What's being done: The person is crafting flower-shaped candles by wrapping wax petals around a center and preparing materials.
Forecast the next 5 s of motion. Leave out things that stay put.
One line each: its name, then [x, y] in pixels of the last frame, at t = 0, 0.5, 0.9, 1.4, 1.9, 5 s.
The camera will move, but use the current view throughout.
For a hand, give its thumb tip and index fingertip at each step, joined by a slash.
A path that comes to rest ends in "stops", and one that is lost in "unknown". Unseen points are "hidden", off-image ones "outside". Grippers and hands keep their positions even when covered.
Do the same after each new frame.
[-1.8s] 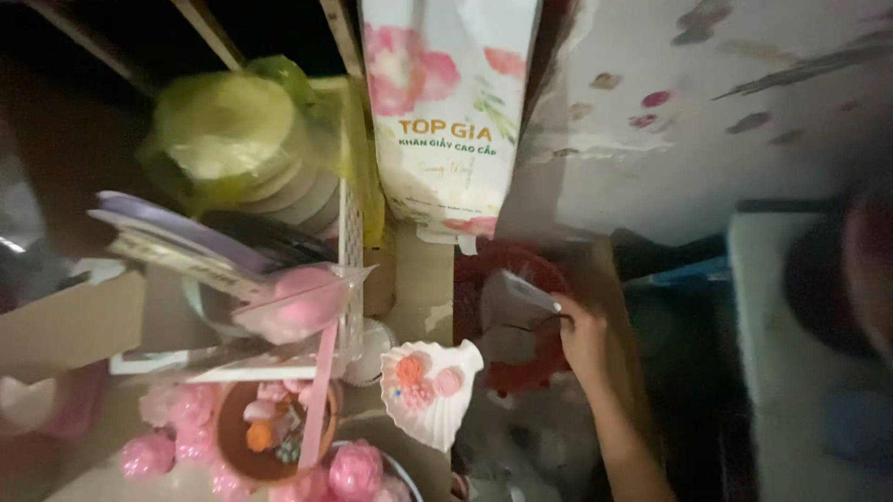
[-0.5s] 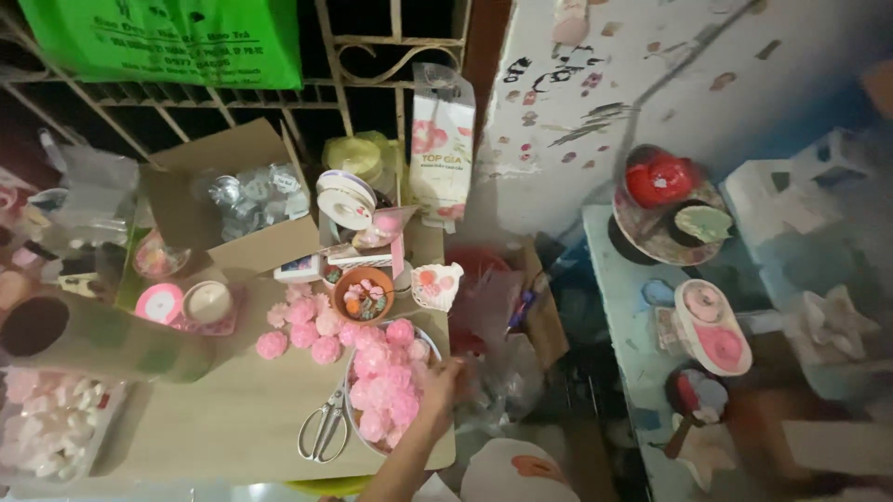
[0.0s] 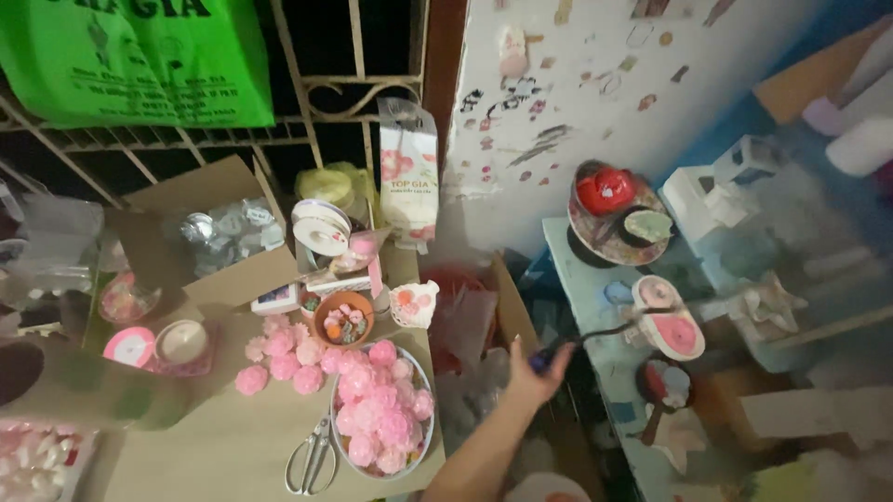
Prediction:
stack of white thank-you cards: hidden hidden [108, 446] outside [79, 406] hidden
blue hot glue gun: [550, 357] [275, 272] outside outside outside hidden
left hand: [522, 338]/[557, 339] [308, 294]/[327, 289] outside outside outside unknown

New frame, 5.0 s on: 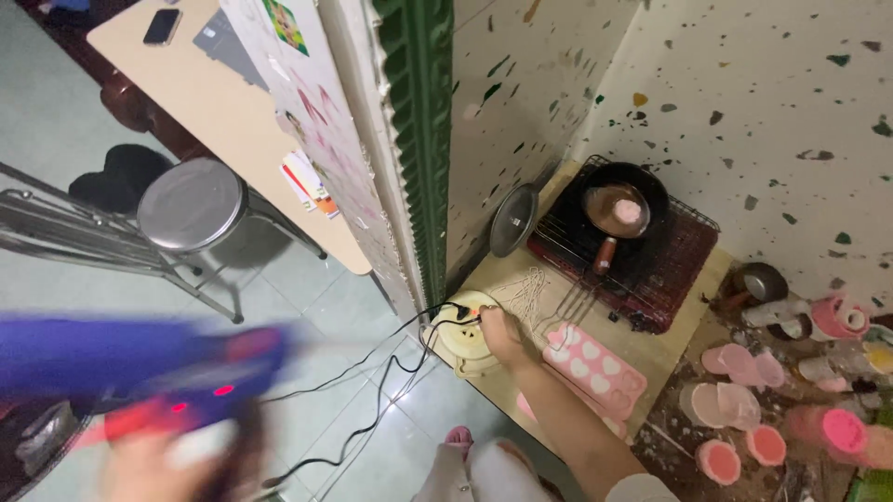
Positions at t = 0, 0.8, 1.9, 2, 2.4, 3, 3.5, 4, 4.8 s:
blue hot glue gun: hidden [790, 447] outside outside outside outside outside outside outside
right hand: [490, 316]/[487, 314] outside/[770, 495] outside outside outside outside outside outside outside

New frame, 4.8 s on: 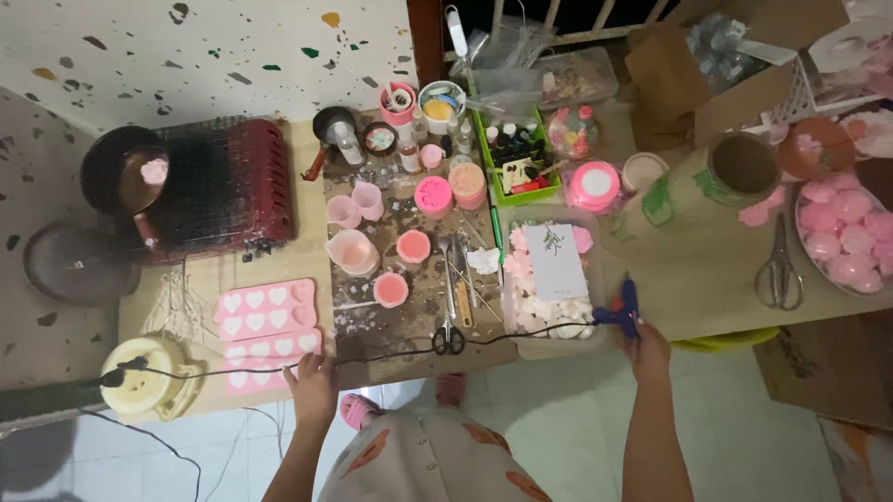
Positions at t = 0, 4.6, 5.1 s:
blue hot glue gun: [624, 312] [616, 286] [616, 286]
right hand: [640, 320]/[632, 316] [449, 316]/[450, 292] [481, 395]/[482, 379]

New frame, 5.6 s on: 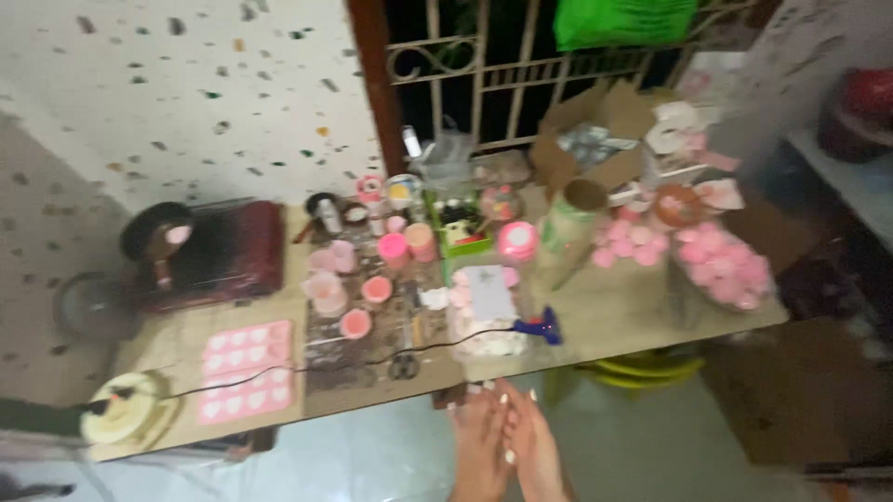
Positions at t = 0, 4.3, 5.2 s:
left hand: [464, 480]/[491, 472] [473, 464]/[466, 467] [468, 353]/[470, 357]
right hand: [530, 414]/[503, 398] [626, 367]/[625, 365] [516, 308]/[514, 312]

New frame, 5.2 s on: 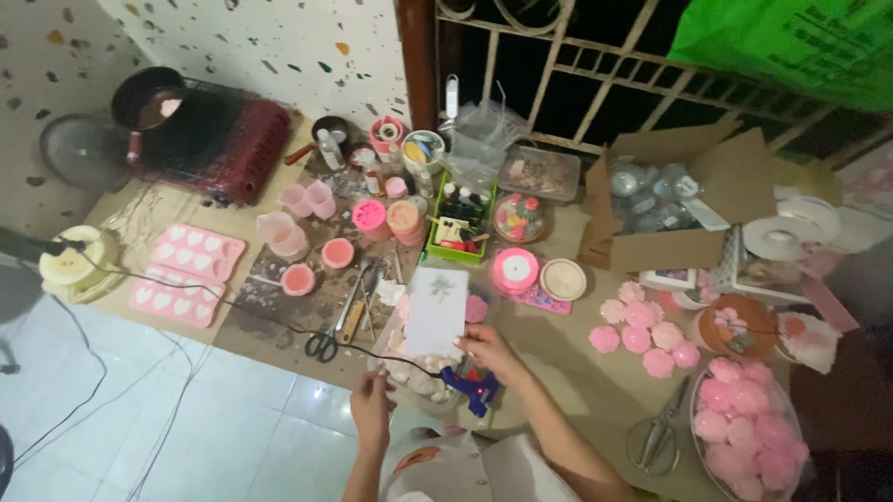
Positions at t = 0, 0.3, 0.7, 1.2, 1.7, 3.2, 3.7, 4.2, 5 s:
stack of white thank-you cards: [435, 312] [484, 429] [559, 367] [612, 355] [625, 359] [657, 357] [632, 360] [647, 354] [644, 358]
left hand: [377, 375]/[381, 376] [472, 381]/[489, 412] [551, 383]/[558, 367] [585, 365]/[594, 357] [598, 362]/[612, 354] [618, 360]/[630, 359] [612, 359]/[623, 358] [617, 360]/[623, 360] [606, 359]/[617, 359]
right hand: [458, 344]/[455, 346] [520, 400]/[521, 390] [579, 389]/[586, 370] [669, 389]/[665, 371] [661, 380]/[662, 384] [688, 395]/[719, 376] [773, 404]/[793, 384] [662, 396]/[701, 375] [713, 398]/[705, 377]

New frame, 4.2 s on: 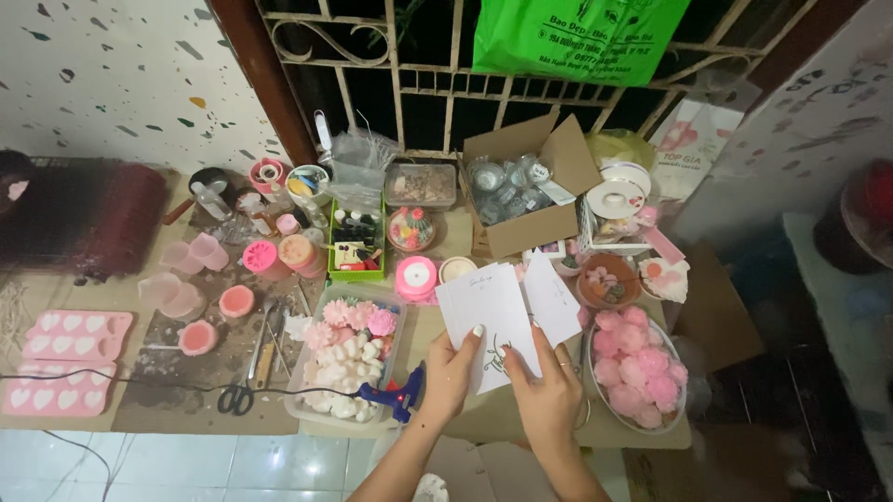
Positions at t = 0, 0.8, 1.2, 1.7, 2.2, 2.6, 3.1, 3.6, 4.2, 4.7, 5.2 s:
stack of white thank-you cards: [502, 321] [505, 325] [510, 331] [507, 334] [493, 330] [518, 326] [512, 341] [472, 362] [465, 416] [422, 459] [387, 493]
left hand: [476, 332]/[486, 331] [467, 333]/[481, 331] [479, 341]/[489, 338] [481, 346]/[489, 337] [464, 337]/[468, 332] [484, 342]/[483, 336] [493, 348]/[472, 317] [447, 330]/[495, 331] [450, 358]/[482, 360] [368, 421]/[414, 395] [360, 477]/[377, 436]
right hand: [508, 353]/[534, 327] [559, 346]/[550, 329] [534, 343]/[544, 347] [540, 346]/[533, 339] [620, 338]/[626, 335] [554, 347]/[571, 342] [527, 365]/[557, 331] [470, 441]/[497, 371] [456, 480]/[463, 383] [512, 319]/[523, 320] [381, 328]/[382, 310]

